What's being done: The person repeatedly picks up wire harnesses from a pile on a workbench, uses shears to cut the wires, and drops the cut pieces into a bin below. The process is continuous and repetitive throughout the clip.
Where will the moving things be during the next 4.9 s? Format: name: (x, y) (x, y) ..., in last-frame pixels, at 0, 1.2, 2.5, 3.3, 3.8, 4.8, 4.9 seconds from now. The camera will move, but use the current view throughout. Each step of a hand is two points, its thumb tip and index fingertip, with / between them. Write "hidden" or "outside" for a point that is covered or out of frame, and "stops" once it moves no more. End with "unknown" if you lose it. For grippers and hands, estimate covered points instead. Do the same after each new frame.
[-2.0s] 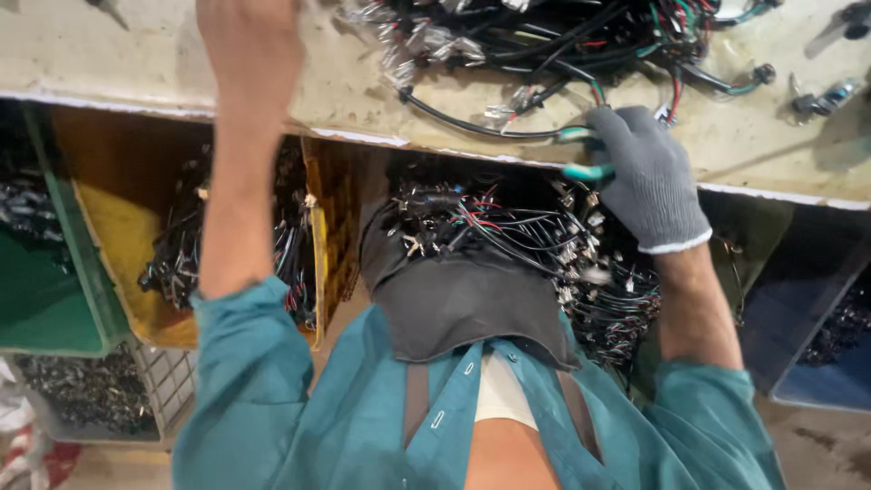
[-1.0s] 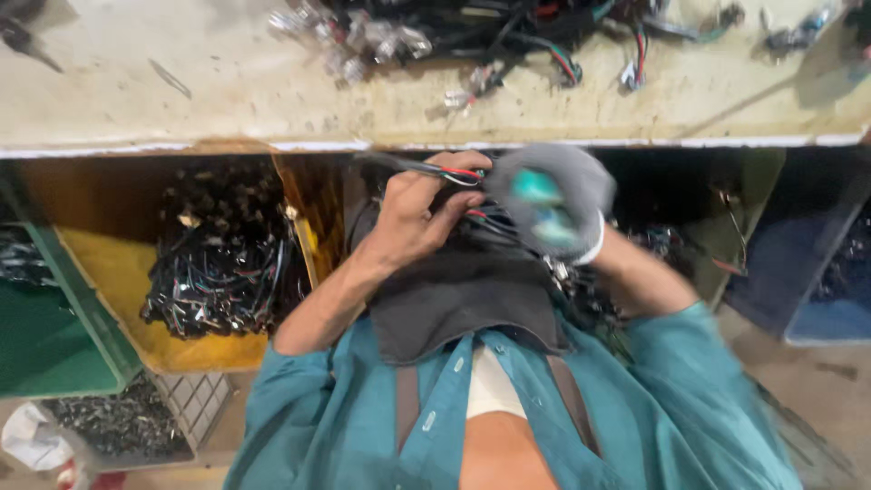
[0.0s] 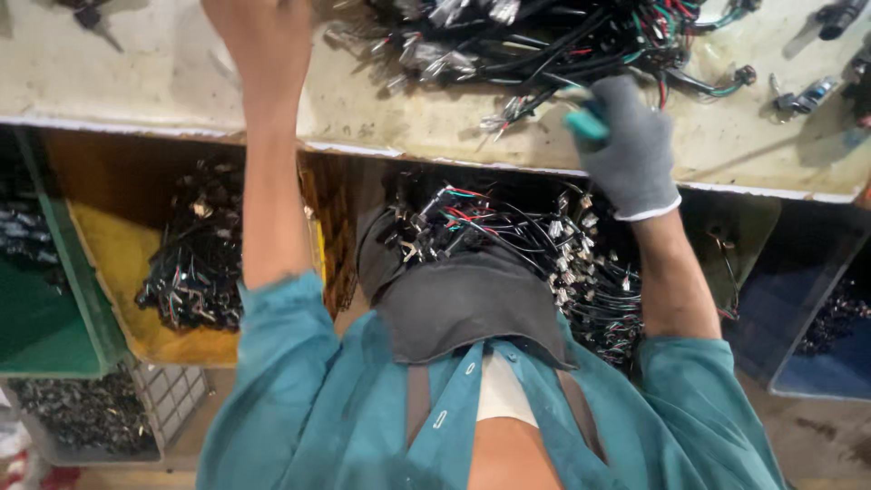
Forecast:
teal-handled pliers: (588, 116) (653, 135) (546, 157) (550, 206) (642, 190) (630, 133) (603, 118)
black wire harness: (558, 84) (465, 150) hidden hidden hidden hidden hidden
black wire harness: hidden hidden (556, 61) (530, 113) (512, 122) hidden hidden
black lock barrel: hidden hidden (310, 17) (480, 214) (474, 225) hidden hidden
right hand: (576, 121)/(599, 102) (549, 165)/(552, 163) (565, 167)/(570, 142) (513, 203)/(514, 204) (509, 191)/(510, 192) (624, 126)/(636, 110) (617, 100)/(650, 78)

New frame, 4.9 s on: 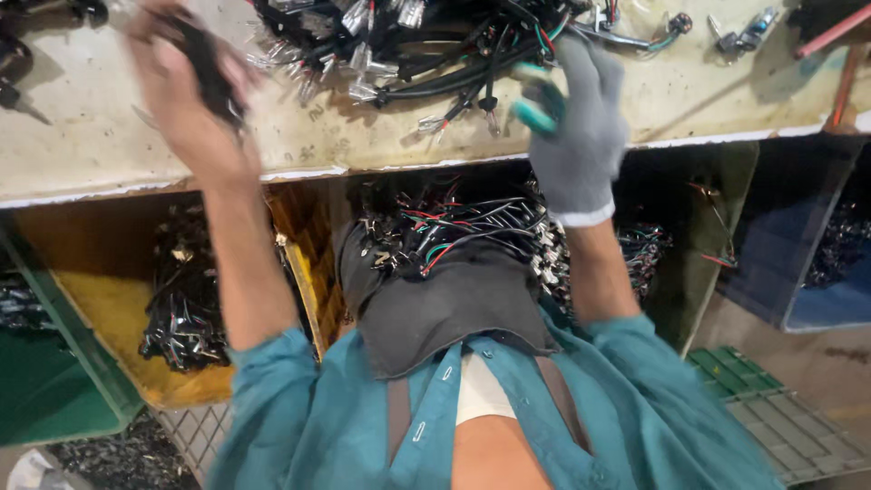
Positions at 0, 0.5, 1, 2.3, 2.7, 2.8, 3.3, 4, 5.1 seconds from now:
teal-handled pliers: (539, 99) (487, 158) (511, 171) hidden hidden (452, 112) (373, 74) (639, 57) (514, 237)
pile of black wire harnesses: (435, 38) (435, 38) (435, 38) hidden hidden (431, 70) (426, 58) (438, 80) (438, 80)
bunch of black lock barrels: hidden hidden hidden hidden hidden (249, 68) (213, 60) (160, 79) (160, 79)
black wire harness: (524, 20) (471, 50) (443, 85) hidden hidden hidden hidden hidden hidden
black lock barrel: (207, 68) (431, 197) (436, 190) hidden hidden hidden hidden hidden hidden
black lock barrel: hidden hidden hidden hidden hidden hidden hidden (402, 186) (436, 211)
left hand: (189, 53)/(206, 31) (440, 203)/(454, 175) (450, 190)/(453, 166) unknown
right hand: (550, 79)/(575, 52) (506, 150)/(504, 136) (474, 191)/(477, 173) unknown

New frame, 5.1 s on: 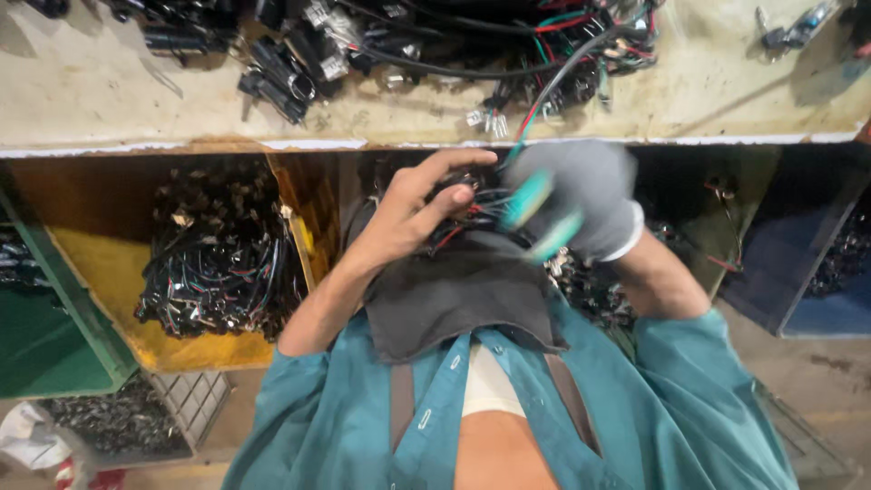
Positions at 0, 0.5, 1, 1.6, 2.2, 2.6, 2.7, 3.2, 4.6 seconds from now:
teal-handled pliers: (540, 215) (667, 219) (714, 266) (581, 43) (512, 148) (553, 116) (558, 116) (480, 281) (504, 135)
black wire harness: (561, 75) (556, 104) (558, 109) (501, 208) hidden hidden hidden hidden hidden
black wire harness: hidden hidden hidden hidden (447, 126) (452, 122) (453, 121) (402, 187) hidden
black lock barrel: (460, 184) (475, 205) (515, 217) hidden hidden hidden hidden hidden hidden
black lock barrel: (275, 95) (275, 95) (275, 95) (275, 95) (311, 110) (326, 106) (312, 110) (440, 218) hidden
left hand: (467, 190)/(481, 156) (489, 210)/(496, 180) (526, 218)/(545, 197) (431, 229)/(460, 199) (290, 110)/(306, 96) (326, 118)/(318, 96) (328, 119)/(312, 91) (469, 228)/(473, 191) (333, 63)/(288, 50)
right hand: (510, 187)/(513, 179) (522, 187)/(525, 183) (543, 212)/(553, 196) (593, 34)/outside (531, 150)/(534, 130) (554, 111)/(560, 94) (557, 115)/(566, 102) (481, 232)/(487, 219) (520, 135)/(529, 108)

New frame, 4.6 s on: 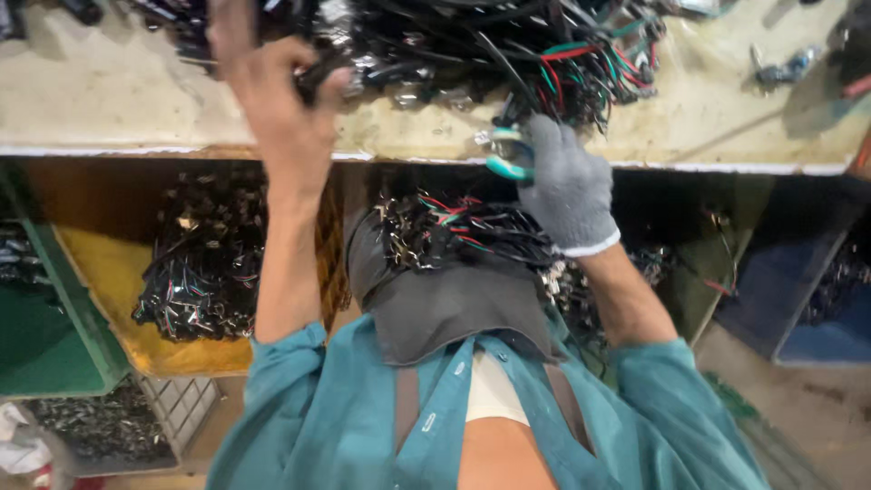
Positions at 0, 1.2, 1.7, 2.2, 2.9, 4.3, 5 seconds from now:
teal-handled pliers: (510, 152) (542, 207) (609, 105) (581, 58) (532, 158) hidden (521, 165)
black wire harness: (504, 61) (488, 108) (473, 124) (499, 237) hidden hidden hidden
black wire harness: hidden hidden hidden hidden (424, 137) (505, 213) hidden
black lock barrel: (320, 75) (460, 212) (466, 240) hidden hidden hidden hidden
black lock barrel: hidden (286, 98) (286, 98) (286, 98) (436, 185) hidden hidden
left hand: (350, 77)/(307, 62) (475, 224)/(469, 182) (491, 269)/(504, 179) (398, 207)/(399, 197) (440, 192)/(454, 165) (422, 226)/(431, 194) (467, 187)/(477, 162)
right hand: (526, 153)/(536, 127) (517, 199)/(515, 188) (525, 122)/(537, 118) (619, 30)/outside (514, 165)/(531, 113) unknown

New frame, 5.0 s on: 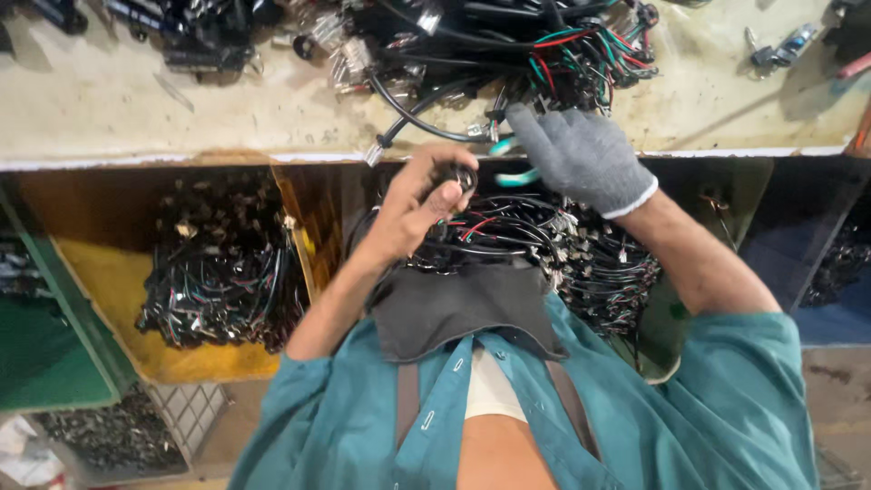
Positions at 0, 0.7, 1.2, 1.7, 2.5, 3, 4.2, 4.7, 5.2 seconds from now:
teal-handled pliers: (517, 161) (671, 219) (565, 180) (501, 156) (595, 193) (678, 240) hidden (554, 99) (515, 181)
black wire harness: (415, 120) (433, 116) (511, 246) hidden hidden hidden hidden hidden hidden
black wire harness: hidden hidden hidden (427, 95) (400, 109) (415, 121) hidden hidden hidden
black wire harness: hidden hidden hidden hidden hidden hidden hidden (515, 26) (484, 54)
black lock barrel: (456, 177) (463, 223) hidden hidden hidden hidden hidden hidden hidden
black lock barrel: hidden hidden hidden hidden (455, 203) (473, 234) hidden hidden hidden
left hand: (463, 185)/(473, 159) (485, 229)/(494, 198) (437, 245)/(446, 200) unknown
right hand: (530, 136)/(516, 107) (583, 210)/(576, 226) unknown

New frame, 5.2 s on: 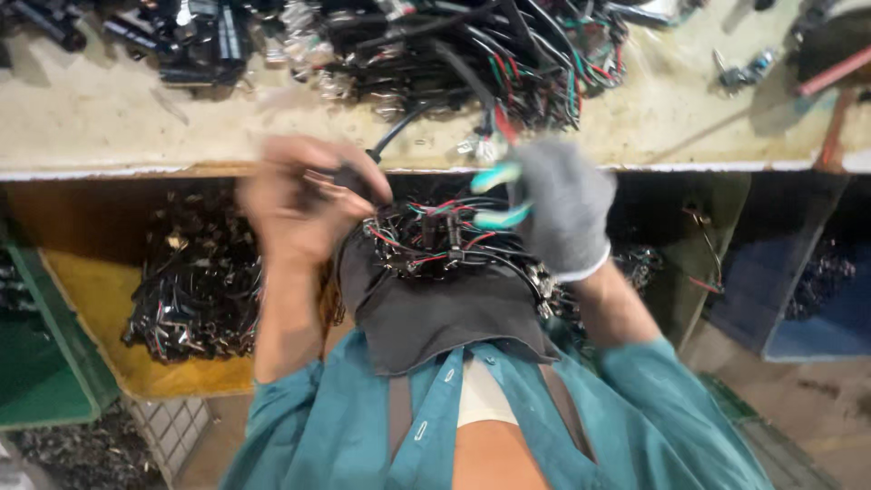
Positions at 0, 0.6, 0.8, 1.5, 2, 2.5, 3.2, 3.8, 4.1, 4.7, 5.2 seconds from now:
teal-handled pliers: (501, 196) (483, 256) (653, 206) hidden hidden (568, 106) (614, 134) (589, 151) (621, 190) (681, 214) (502, 42)
black wire harness: (470, 75) (444, 113) (445, 115) (523, 194) hidden hidden hidden hidden hidden hidden hidden
black wire harness: hidden hidden hidden hidden hidden (504, 40) (583, 64) (507, 112) (536, 180) (440, 159) (501, 229)
black lock barrel: (340, 184) (444, 211) (449, 220) (551, 303) hidden hidden hidden hidden hidden hidden hidden
black lock barrel: hidden hidden hidden hidden hidden hidden (486, 226) (529, 189) (473, 201) (480, 229) hidden
left hand: (359, 172)/(324, 138) (466, 220)/(468, 188) (467, 229)/(468, 201) (558, 325)/(595, 257) (401, 212)/(411, 193) outside (501, 241)/(504, 203) (539, 204)/(545, 160) (494, 204)/(510, 176) (499, 242)/(505, 208) (420, 247)/(442, 203)
right hand: (493, 164)/(512, 138) (484, 218)/(487, 207) (532, 202)/(538, 194) unknown

